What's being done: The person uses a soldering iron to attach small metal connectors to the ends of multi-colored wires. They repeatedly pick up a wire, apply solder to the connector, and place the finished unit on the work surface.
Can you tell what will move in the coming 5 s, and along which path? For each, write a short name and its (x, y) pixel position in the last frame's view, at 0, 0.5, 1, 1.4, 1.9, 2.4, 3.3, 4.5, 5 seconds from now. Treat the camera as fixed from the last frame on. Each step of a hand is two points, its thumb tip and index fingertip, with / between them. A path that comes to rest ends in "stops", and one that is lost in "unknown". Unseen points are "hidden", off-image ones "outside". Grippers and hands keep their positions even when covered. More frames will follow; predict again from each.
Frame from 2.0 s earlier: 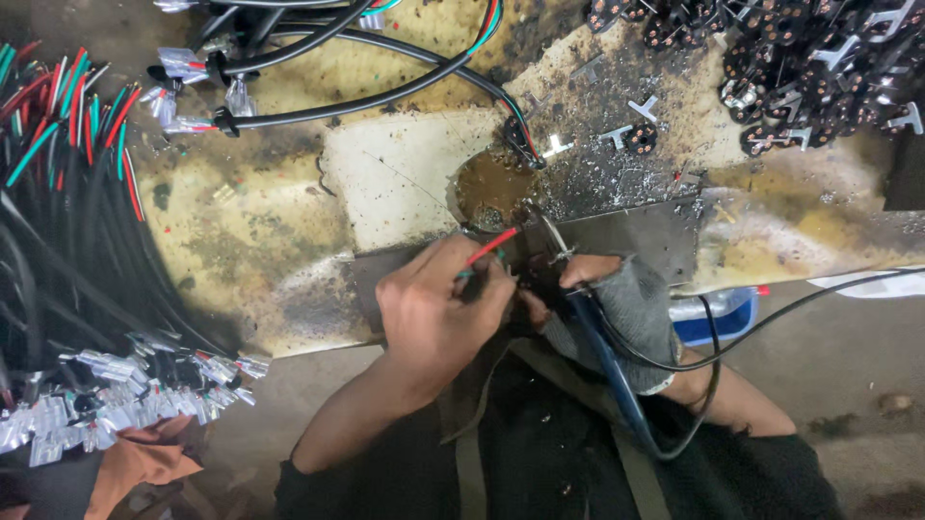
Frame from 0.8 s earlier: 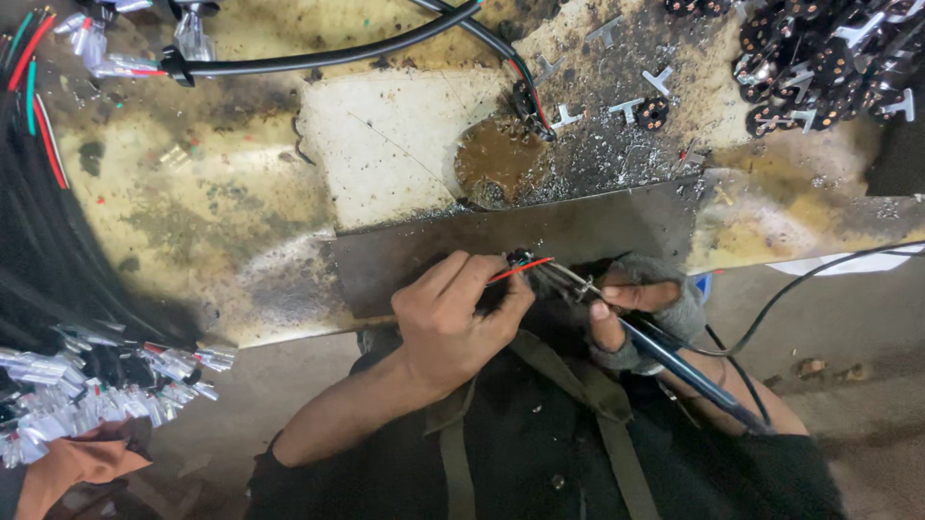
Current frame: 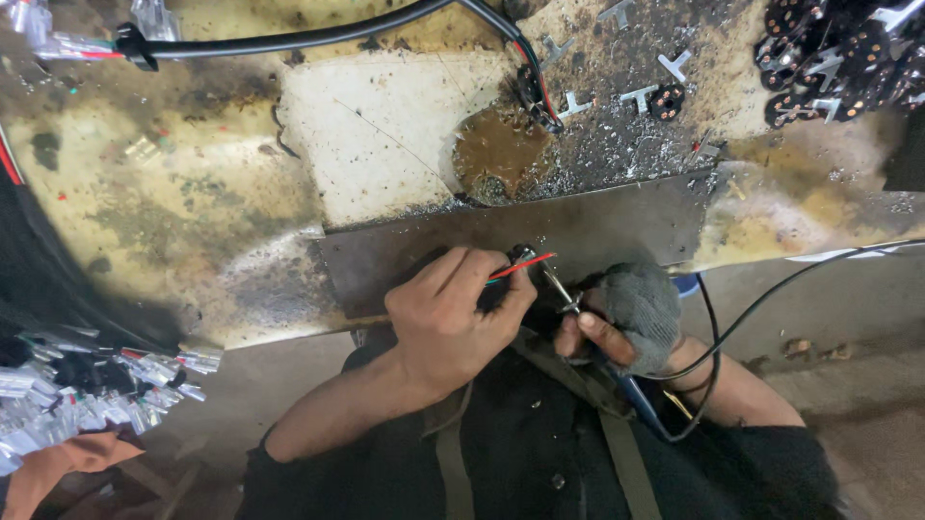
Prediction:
blue-handled soldering iron: (610, 358) (637, 345) (592, 302) (585, 287) (592, 283) (600, 276) (591, 284) (607, 308) (633, 341)
black cable with colored wires: (499, 276) (499, 275) (486, 270) (485, 263) (515, 260) (481, 287) (469, 238) (496, 271) (500, 277)
left hand: (518, 267)/(502, 271) (518, 267)/(502, 272) (506, 277)/(493, 260) (507, 269)/(490, 256) (515, 262)/(509, 254) (506, 276)/(499, 264) (493, 217)/(473, 226) (515, 268)/(497, 269) (518, 269)/(504, 273)
right hand: (582, 325)/(584, 334) (584, 315)/(612, 305) (553, 276)/(546, 243) (549, 268)/(546, 248) (507, 245)/(498, 241) (515, 250)/(538, 236) (515, 259)/(519, 255) (567, 295)/(598, 268) (578, 301)/(586, 299)

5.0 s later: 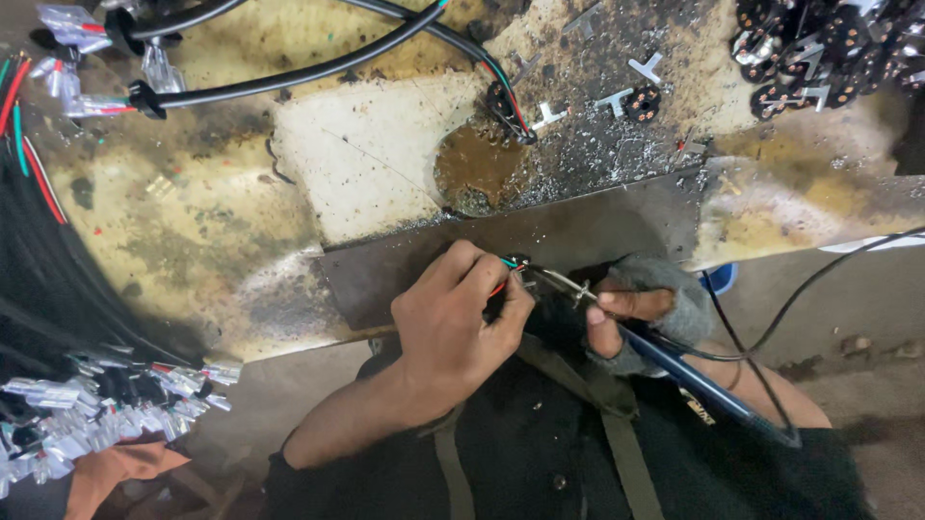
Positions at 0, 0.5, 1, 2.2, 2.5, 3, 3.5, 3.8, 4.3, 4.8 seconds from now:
blue-handled soldering iron: (643, 344) (640, 347) (638, 355) (629, 327) (783, 110) (645, 286) (619, 285) (658, 257) (664, 229) (598, 269)
black cable with colored wires: (499, 285) (503, 286) (503, 284) (500, 278) (501, 281) (501, 278) (498, 276) (496, 272) (505, 265) (484, 277)
small round black connector: (519, 263) (520, 264) (520, 262) (515, 261) (518, 258) (516, 256) (513, 255) (513, 252) (524, 242) (526, 239)
left hand: (517, 276)/(502, 280) (518, 276)/(503, 280) (518, 276)/(502, 284) (514, 270)/(499, 280) (514, 266)/(501, 271) (514, 265)/(499, 271) (512, 261)/(496, 269) (511, 261)/(493, 269) (525, 256)/(506, 258) (512, 257)/(473, 236)
right hand: (585, 304)/(594, 303) (594, 307)/(602, 305) (592, 302)/(603, 305) (578, 311)/(610, 274) (757, 71)/(793, 51) (623, 234)/(653, 237) (612, 253)/(600, 225) (626, 214)/(629, 163) (596, 209)/(632, 141) (535, 252)/(578, 218)

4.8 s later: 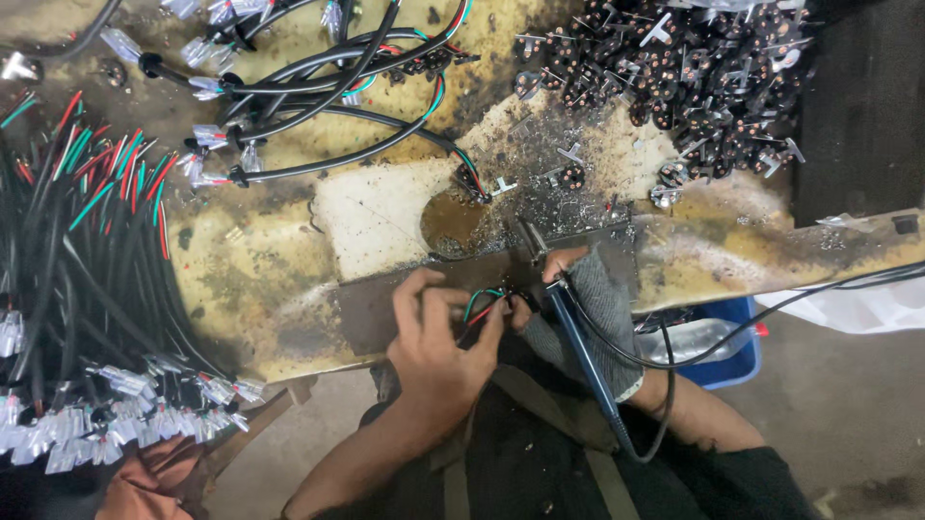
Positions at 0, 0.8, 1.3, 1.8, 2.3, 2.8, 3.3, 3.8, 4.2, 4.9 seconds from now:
blue-handled soldering iron: (568, 318) (575, 323) (573, 325) (602, 311) (596, 307) (583, 309) (581, 317) (612, 354) (604, 333) (562, 346)
black cable with colored wires: hidden (137, 297) (62, 335) (496, 348) (499, 313) (498, 311) (490, 310) (489, 319) (473, 338) (453, 326)
left hand: (494, 304)/(461, 286) (175, 306)/(155, 306) (59, 354)/(88, 328) (494, 361)/(492, 375) (496, 310)/(492, 312) (495, 315)/(488, 299) (487, 311)/(475, 306) (502, 320)/(504, 326) (499, 326)/(482, 316) (482, 308)/(473, 304)
right hand: (516, 304)/(546, 274) (520, 296)/(559, 274) (527, 308)/(552, 291) (538, 313)/(578, 283) (529, 312)/(571, 275) (520, 311)/(562, 273) (517, 304)/(556, 277) (535, 338)/(534, 323) (530, 315)/(551, 303) (519, 346)/(547, 299)

